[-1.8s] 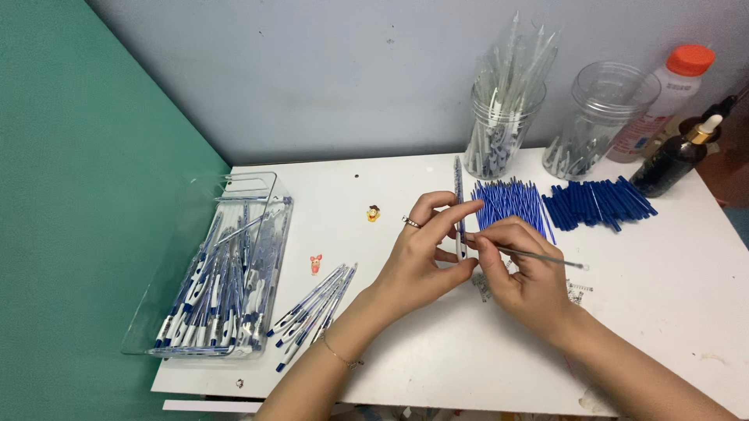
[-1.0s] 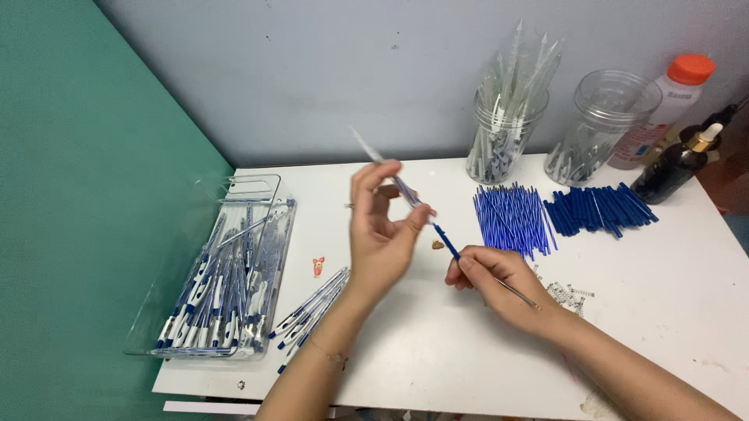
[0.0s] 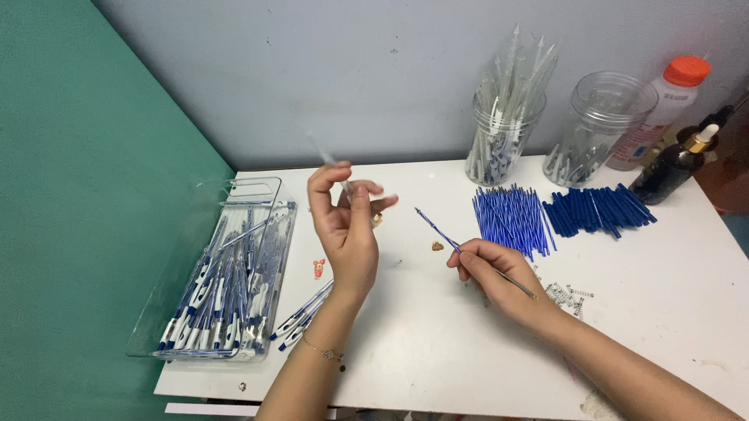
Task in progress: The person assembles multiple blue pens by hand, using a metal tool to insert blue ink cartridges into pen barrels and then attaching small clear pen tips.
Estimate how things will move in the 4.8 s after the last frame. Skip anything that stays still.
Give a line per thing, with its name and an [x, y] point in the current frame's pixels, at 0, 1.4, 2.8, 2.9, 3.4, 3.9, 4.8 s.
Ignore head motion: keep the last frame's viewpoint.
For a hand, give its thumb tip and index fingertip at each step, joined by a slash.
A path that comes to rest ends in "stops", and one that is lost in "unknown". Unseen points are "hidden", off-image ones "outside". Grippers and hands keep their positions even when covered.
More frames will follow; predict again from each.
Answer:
thin metal tool: [506, 277] [583, 233] hidden hidden [716, 102] [640, 165] [523, 226]
clear pen barrel with white clip: [337, 170] [457, 209] [475, 214] [484, 220] [655, 69] hidden hidden
blue ink cartridge: [438, 230] [549, 163] hidden hidden hidden hidden hidden
left hand: [360, 188]/[349, 175] [476, 249]/[473, 251] [463, 244]/[459, 223] [470, 250]/[466, 229] [364, 270]/[352, 242] [351, 275]/[344, 260] [391, 198]/[411, 190]
right hand: [464, 254]/[453, 266] [536, 188]/[523, 196] [571, 181]/[561, 179] [515, 217]/[500, 197] [724, 41]/[721, 40] [629, 137]/[629, 124] [490, 227]/[473, 237]

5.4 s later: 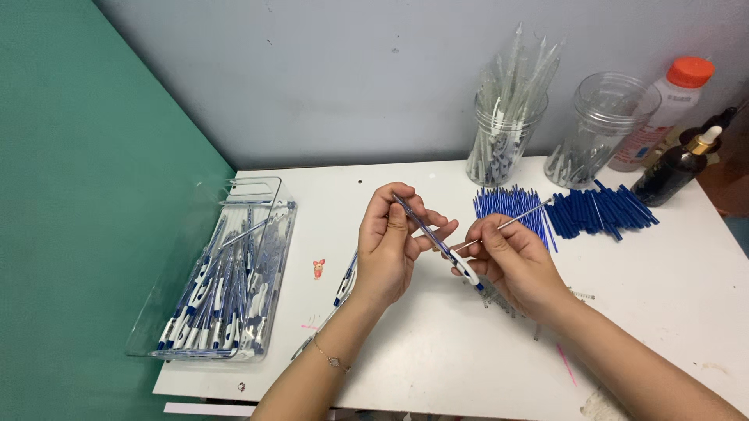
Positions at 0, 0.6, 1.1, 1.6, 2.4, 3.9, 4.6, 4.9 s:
thin metal tool: [503, 226] [497, 230] [502, 263] [507, 259] [493, 278] [567, 217] [530, 236] [513, 245]
clear pen barrel with white clip: [439, 242] [439, 250] [418, 222] [413, 226] [411, 223] [406, 283] [383, 276] [382, 274]
left hand: [394, 203]/[412, 194] [403, 206]/[419, 201] [361, 192]/[369, 183] [353, 189]/[362, 181] [370, 187]/[374, 180] [504, 288]/[495, 277] [475, 262]/[463, 274] [469, 261]/[458, 269]
right hand: [487, 224]/[472, 241] [470, 235]/[460, 244] [462, 250]/[457, 238] [464, 252]/[449, 261] [448, 257]/[432, 262] [517, 193]/[501, 198] [508, 230]/[528, 247] [474, 232]/[466, 237]

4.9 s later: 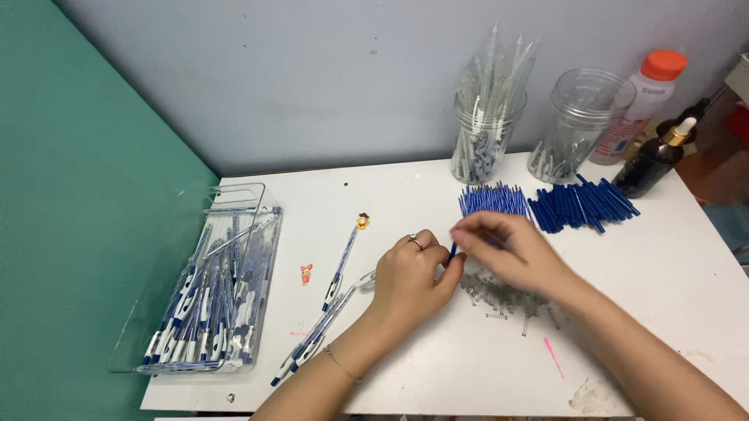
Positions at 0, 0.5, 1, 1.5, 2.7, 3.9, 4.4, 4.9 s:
thin metal tool: [497, 243] [494, 250] [491, 258] [664, 136] [505, 227] [490, 275] [483, 273] [496, 251]
clear pen barrel with white clip: [367, 278] [403, 262] [443, 243] [643, 74] hidden hidden hidden hidden
clear pen barrel with white clip: [342, 267] [342, 267] [342, 267] hidden [422, 233] [389, 218] [402, 223] [336, 202]
left hand: [454, 261]/[444, 269] [409, 248]/[434, 217] [432, 231]/[446, 212] [368, 229]/[357, 218] [421, 217]/[413, 195] [383, 197]/[360, 186] [402, 204]/[382, 191] [318, 185]/[304, 178]
right hand: [458, 231]/[450, 236] [575, 191]/[587, 189] [450, 247]/[437, 242] [639, 73]/[650, 76] [461, 232]/[453, 237] [446, 248]/[448, 238] [440, 254]/[429, 253] [457, 236]/[450, 250]

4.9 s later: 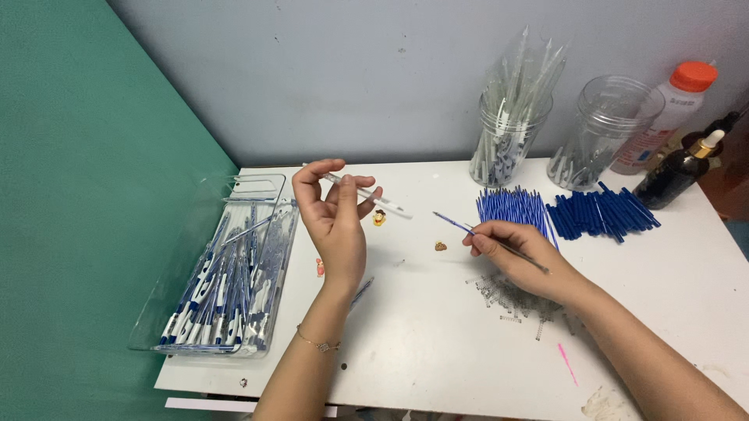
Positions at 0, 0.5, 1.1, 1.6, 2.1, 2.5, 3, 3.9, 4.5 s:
thin metal tool: [515, 251] [545, 238] [543, 230] [536, 242] [528, 253] [485, 246] hidden hidden [541, 258]
clear pen barrel with white clip: [363, 193] [395, 199] [461, 238] [434, 238] [439, 237] [443, 237] [442, 226] [451, 232] [484, 245]
blue ink cartridge: [459, 226] [480, 208] [504, 184] [526, 187] hidden hidden hidden hidden hidden
dark blue pen plunger: hidden hidden hidden [451, 246] [475, 253] [466, 244] [528, 216] hidden hidden
left hand: [345, 175]/[332, 168] [436, 205]/[432, 205] [498, 268]/[481, 254] [447, 256]/[442, 257] [466, 269]/[467, 269] [458, 260]/[461, 262] [457, 249]/[468, 242] [449, 243]/[445, 238] [486, 254]/[472, 231]
right hand: [476, 234]/[468, 248] [497, 212]/[487, 223] [510, 205]/[496, 209] [521, 210]/[530, 233] [492, 246]/[493, 249] [484, 262]/[481, 268] [540, 197]/[538, 199] [601, 187]/[618, 198] [492, 239]/[483, 234]

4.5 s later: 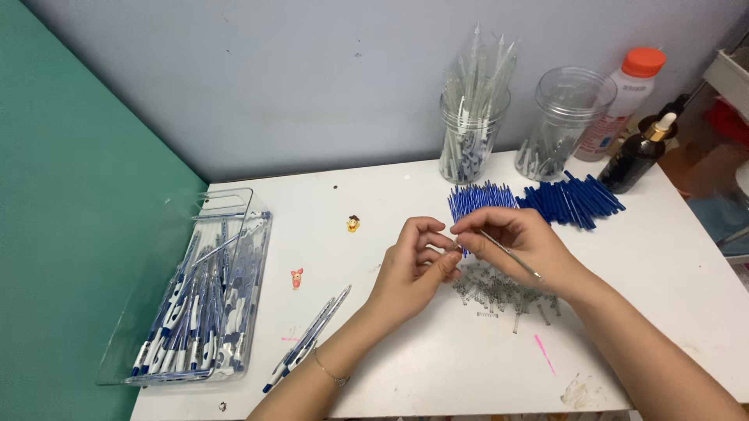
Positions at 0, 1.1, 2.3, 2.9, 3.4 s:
thin metal tool: [509, 254] [593, 179] [478, 239] [463, 248] [447, 256]
blue and white pen: [312, 331] hidden [390, 259] [398, 281] [396, 289]
left hand: [457, 255]/[442, 232] [349, 322]/[338, 292] [356, 205]/[354, 192] [313, 212]/[318, 211] [313, 228]/[313, 223]
right hand: [461, 239]/[453, 234] [562, 141]/[557, 122] [439, 252]/[428, 257] [438, 259]/[429, 268] [431, 264]/[423, 282]

